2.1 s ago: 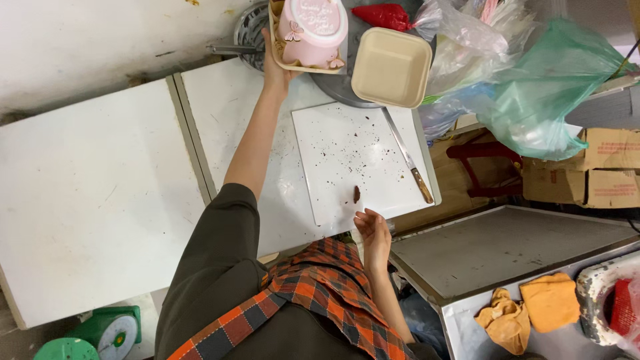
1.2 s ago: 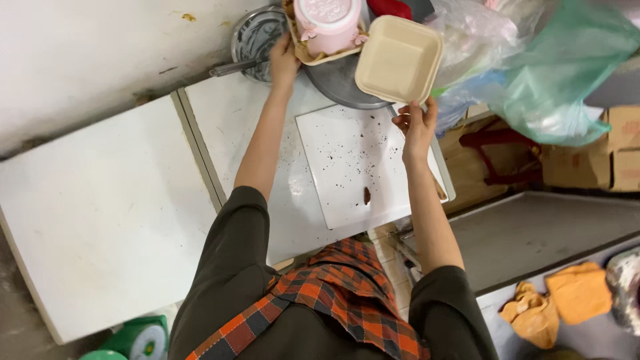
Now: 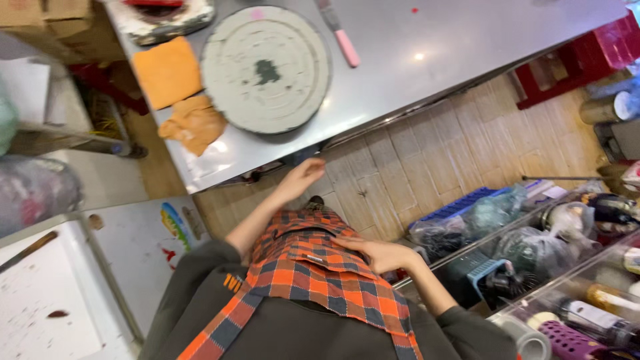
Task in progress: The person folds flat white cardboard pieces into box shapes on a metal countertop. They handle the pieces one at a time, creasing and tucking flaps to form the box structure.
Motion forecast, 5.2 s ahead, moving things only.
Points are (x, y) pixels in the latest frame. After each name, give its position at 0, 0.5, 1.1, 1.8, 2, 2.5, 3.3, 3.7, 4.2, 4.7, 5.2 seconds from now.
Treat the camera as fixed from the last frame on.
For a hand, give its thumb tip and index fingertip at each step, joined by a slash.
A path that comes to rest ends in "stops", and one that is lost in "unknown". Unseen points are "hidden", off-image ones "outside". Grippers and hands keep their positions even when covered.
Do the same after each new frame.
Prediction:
pink-handled spatula: (337, 30) (356, 9) (375, 47) outside outside hidden hidden hidden hidden hidden hidden
small red piece: (414, 10) (414, 10) (414, 10) hidden hidden hidden hidden (409, 61) (418, 82) (414, 171) (465, 215)
left hand: (319, 172)/(319, 162) (380, 56)/(362, 43) (380, 68)/(377, 64) (195, 128)/(195, 122) (271, 128)/(259, 116) (273, 135)/(268, 120) (280, 128)/(273, 116) (372, 117)/(366, 100) (415, 114)/(412, 99) (460, 154)/(482, 128) (467, 196)/(468, 193)
right hand: (353, 274)/(333, 236) (439, 187)/(442, 167) (389, 86)/(383, 72) (340, 56)/(332, 30) outside outside (395, 38)/(422, 17) (395, 75)/(415, 57) (403, 83)/(411, 84) (412, 173)/(404, 163) (456, 212)/(452, 214)

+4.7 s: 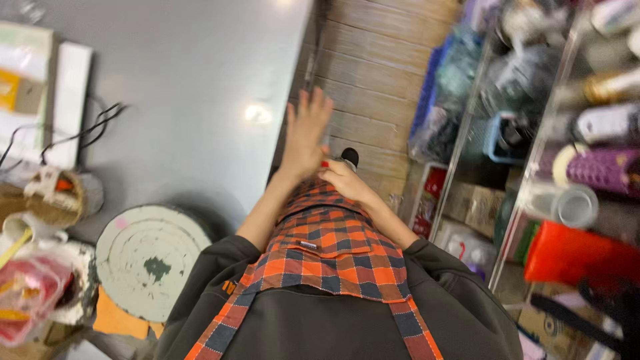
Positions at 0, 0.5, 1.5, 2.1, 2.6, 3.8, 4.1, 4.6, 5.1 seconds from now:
small red piece: (324, 164) (390, 169) (113, 191) hidden hidden hidden hidden hidden (130, 148)
chipped white cake turntable: (154, 264) (154, 264) (154, 264) (154, 264) (154, 264) (106, 218) (121, 205) (124, 204) (165, 154)
left hand: (339, 137)/(336, 101) (372, 171)/(374, 162) (114, 233)/(88, 241) (254, 226)/(240, 208) (111, 230)/(71, 252) (184, 191)/(139, 191) (229, 204)/(202, 182) (202, 188)/(183, 175) (106, 187)/(88, 181)
right hand: (321, 173)/(310, 165) (381, 178)/(380, 180) (244, 217)/(236, 207) (251, 175)/(245, 167) (207, 159)/(205, 151) (163, 128)/(164, 128) (161, 125)/(164, 120) (162, 128)/(162, 128) (203, 77)/(206, 84)

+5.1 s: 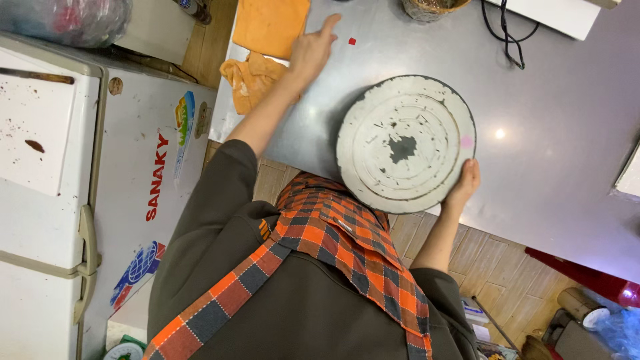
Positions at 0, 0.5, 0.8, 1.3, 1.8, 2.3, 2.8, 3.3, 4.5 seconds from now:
small red piece: (352, 41) (352, 41) (352, 41) (416, 80) (494, 128) (593, 9) (610, 16) (630, 24) hidden
chipped white cake turntable: (406, 144) (404, 150) (399, 143) (395, 135) (379, 117) (325, 117) stops
packet of pink butterfly decorations: outside outside outside outside outside outside outside (582, 160) outside
left hand: (333, 43)/(338, 22) (356, 62)/(367, 49) (353, 58)/(366, 46) (379, 38)/(389, 29) (517, 138)/(530, 137) (394, 232)/(392, 224) (377, 234)/(368, 221) (462, 209)/(461, 190) (406, 234)/(419, 213)
right hand: (472, 159)/(459, 156) (471, 157)/(465, 150) (468, 144)/(462, 137) (468, 146)/(462, 142) (508, 144)/(492, 123) (589, 28)/(587, 17) (606, 157)/outside (588, 191)/(592, 185) outside

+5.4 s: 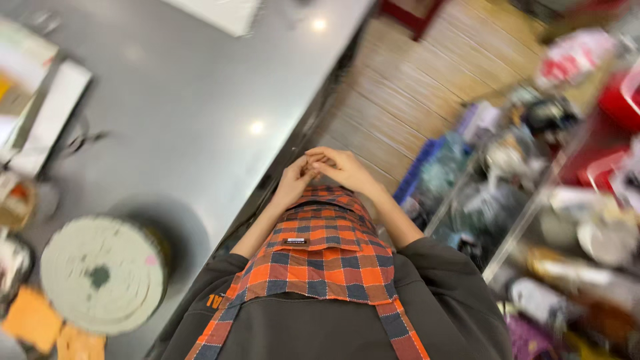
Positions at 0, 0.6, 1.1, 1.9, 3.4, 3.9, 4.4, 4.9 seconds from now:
clear plastic packaging bag: (218, 12) outside outside (266, 62) (256, 54) (255, 66) (256, 65) (247, 71)
large white cardboard box blank: (218, 12) outside outside (271, 65) (262, 56) (263, 63) (261, 62) (248, 68)
left hand: (317, 168)/(318, 162) (292, 135)/(295, 132) (313, 125)/(311, 120) (282, 113)/(251, 92) (298, 128)/(296, 133) (247, 128)/(226, 135) (239, 124)/(230, 132) (211, 125)/(196, 136)
right hand: (316, 165)/(309, 153) outside outside outside (242, 71)/(224, 58) (246, 32)/(233, 14) outside outside

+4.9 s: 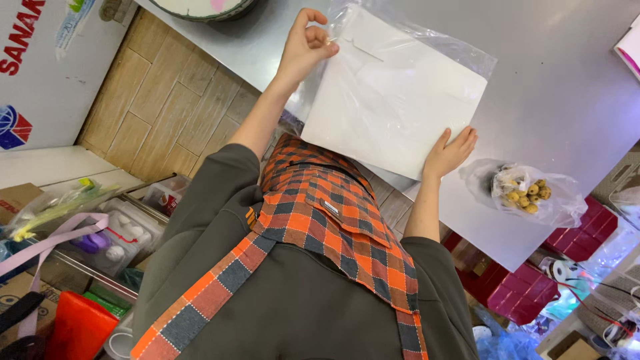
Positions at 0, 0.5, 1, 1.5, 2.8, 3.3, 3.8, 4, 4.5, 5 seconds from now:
clear plastic packaging bag: (392, 92) (409, 154) (444, 217) (409, 190) (403, 122) (490, 125) (569, 129) (552, 143) (560, 146) (612, 178)
large white cardboard box blank: (395, 94) (372, 147) (398, 138) (388, 117) (364, 98) (339, 76) (397, 91) (410, 102) (405, 103) (384, 96)
small folded white cardboard piece: hidden hidden hidden hidden (434, 103) (410, 62) (464, 71) (461, 84) (449, 86) (448, 80)
clear plastic box window sheet: hidden hidden hidden hidden (340, 105) (308, 78) (372, 112) (398, 130) (409, 120) (409, 120)
left hand: (339, 48)/(326, 24) (408, 113)/(446, 96) (347, 149)/(317, 139) (349, 182)/(369, 185) (300, 71)/(303, 72) (273, 62)/(279, 62) (334, 128)/(332, 139) (347, 114)/(342, 117) (370, 110)/(373, 57) (316, 69)/(307, 47)
right hand: (448, 131)/(469, 128) (430, 116)/(419, 80) (511, 92)/(495, 103) (424, 96)/(438, 116) (479, 126)/(467, 128) unknown

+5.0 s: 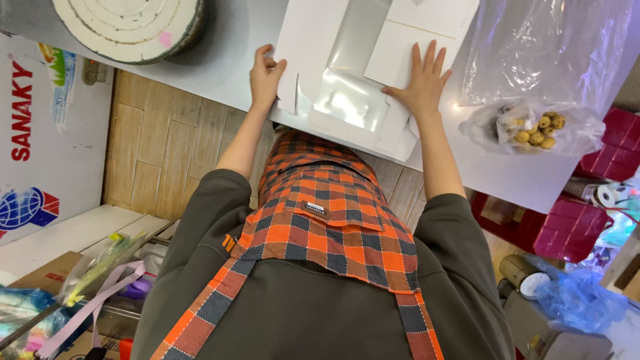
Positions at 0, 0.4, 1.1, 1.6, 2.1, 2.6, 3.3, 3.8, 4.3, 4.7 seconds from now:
large white cardboard box blank: (360, 70) (357, 72) (360, 76) (354, 76) (347, 76) (350, 77) (345, 71) (351, 74) (342, 70) (370, 71)
small folded white cardboard piece: (420, 35) (438, 25) (513, 51) stops
clear plastic box window sheet: (352, 70) (352, 70) (367, 72) (361, 67) (353, 64) (383, 79) (556, 63) (532, 35) stops
left hand: (285, 63)/(272, 44) (295, 75)/(304, 56) (341, 53)/(338, 62) (326, 50)/(321, 36) (316, 58)/(295, 42) (348, 66)/(343, 54) (351, 106)/(343, 69) (314, 104)/(290, 63) (267, 62)/(263, 55) (268, 40)/(267, 24)
right hand: (384, 93)/(420, 45) (436, 66)/(446, 37) (393, 105)/(422, 78) (434, 84)/(445, 67) (421, 99)/(420, 73) (436, 94)/(429, 89) (555, 68)/(548, 48) (447, 99)/(449, 95) (416, 95)/(430, 79) (470, 83)/(479, 74)

